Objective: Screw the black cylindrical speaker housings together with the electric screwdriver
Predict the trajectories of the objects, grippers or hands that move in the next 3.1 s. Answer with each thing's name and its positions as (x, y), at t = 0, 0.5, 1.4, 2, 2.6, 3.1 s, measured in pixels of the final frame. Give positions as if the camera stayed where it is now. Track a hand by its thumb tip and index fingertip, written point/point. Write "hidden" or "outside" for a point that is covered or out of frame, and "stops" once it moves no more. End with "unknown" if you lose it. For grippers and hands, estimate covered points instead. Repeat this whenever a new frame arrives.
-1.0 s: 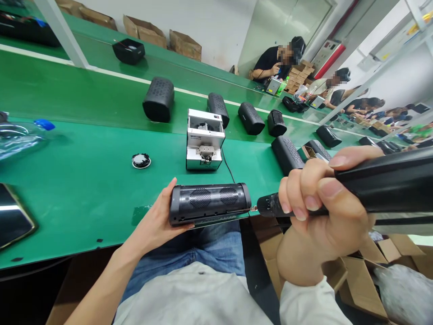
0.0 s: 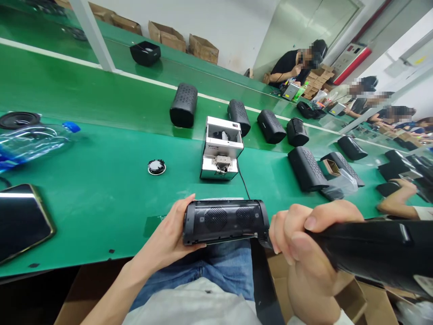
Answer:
black electric screwdriver: (355, 246) (360, 224) (376, 211) (369, 102) (288, 88) outside
right hand: (291, 229)/(312, 231) (284, 217)/(303, 211) (387, 166)/(432, 169) (336, 59)/(338, 76) (250, 96)/(261, 96) (346, 127)/(367, 121)

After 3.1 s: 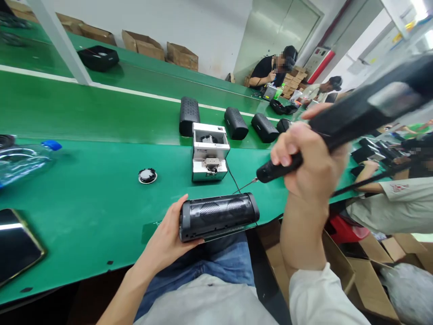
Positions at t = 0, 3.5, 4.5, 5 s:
black electric screwdriver: (342, 122) hidden hidden (336, 158)
black cylindrical speaker housing: (219, 217) (159, 106) stops
black cylindrical speaker housing: (236, 123) (262, 118) (251, 218) (235, 200)
left hand: (198, 233)/(187, 196) (273, 122)/(265, 122) (202, 231)/(206, 191) (188, 247)/(183, 199)

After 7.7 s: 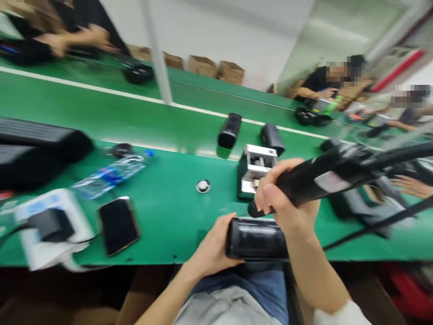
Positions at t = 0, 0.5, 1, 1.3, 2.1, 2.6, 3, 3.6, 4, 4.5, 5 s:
black electric screwdriver: (311, 181) (338, 148) (367, 163) (364, 173) (287, 200) (325, 184) (343, 149) (339, 141) (348, 143) (364, 148) (339, 142)
right hand: (269, 184)/(281, 174) (301, 147)/(309, 147) (313, 162)/(324, 158) (299, 174)/(311, 168) (265, 199)/(280, 193) (281, 187)/(293, 180) (300, 149)/(308, 149) (300, 146)/(306, 146) (306, 144)/(314, 147) (309, 149)/(317, 151) (299, 143)/(307, 143)

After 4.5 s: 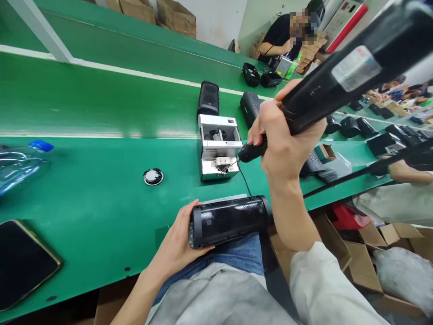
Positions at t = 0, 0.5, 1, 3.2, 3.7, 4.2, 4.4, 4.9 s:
black electric screwdriver: (325, 90) (294, 89) (342, 136) (269, 164) (294, 149) (345, 118) (302, 100) (288, 90)
black cylindrical speaker housing: (230, 221) (229, 220) (230, 221) (234, 238) (233, 235) (227, 222) stops
left hand: (210, 239)/(199, 202) (210, 240)/(199, 201) (209, 239)/(198, 202) (193, 258)/(201, 242) (201, 251)/(197, 225) (203, 243)/(195, 205) stops
right hand: (258, 104)/(269, 106) (245, 96)/(258, 98) (309, 133)/(329, 119) (277, 157)/(277, 150) unknown

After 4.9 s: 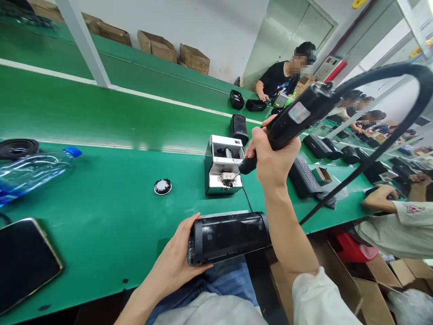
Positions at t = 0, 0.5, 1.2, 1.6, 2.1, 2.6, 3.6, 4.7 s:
black electric screwdriver: (288, 125) (294, 130) (364, 171) (371, 172) (317, 129) (304, 126) (296, 123) (292, 124)
right hand: (257, 128)/(264, 126) (263, 134)/(270, 132) (316, 169)/(329, 166) (346, 165)/(361, 160) (274, 132)/(279, 135) (264, 132)/(273, 132) (257, 124)/(265, 129) (260, 125)/(264, 129)

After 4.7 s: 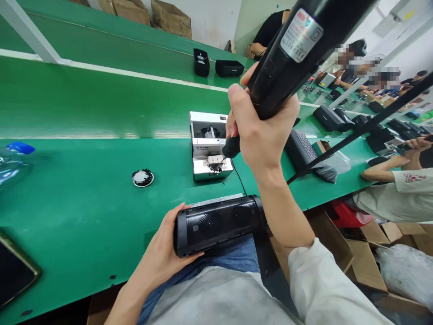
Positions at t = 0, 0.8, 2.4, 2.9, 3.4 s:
black electric screwdriver: (281, 72) (374, 141) hidden hidden (324, 100)
black cylindrical speaker housing: (219, 225) (217, 227) (219, 239) (224, 240) (221, 225)
left hand: (198, 243)/(185, 206) (197, 242)/(184, 205) (176, 255)/(180, 228) (179, 256)/(183, 229) (195, 246)/(187, 207)
right hand: (230, 80)/(241, 90) (342, 134)/(369, 121) unknown

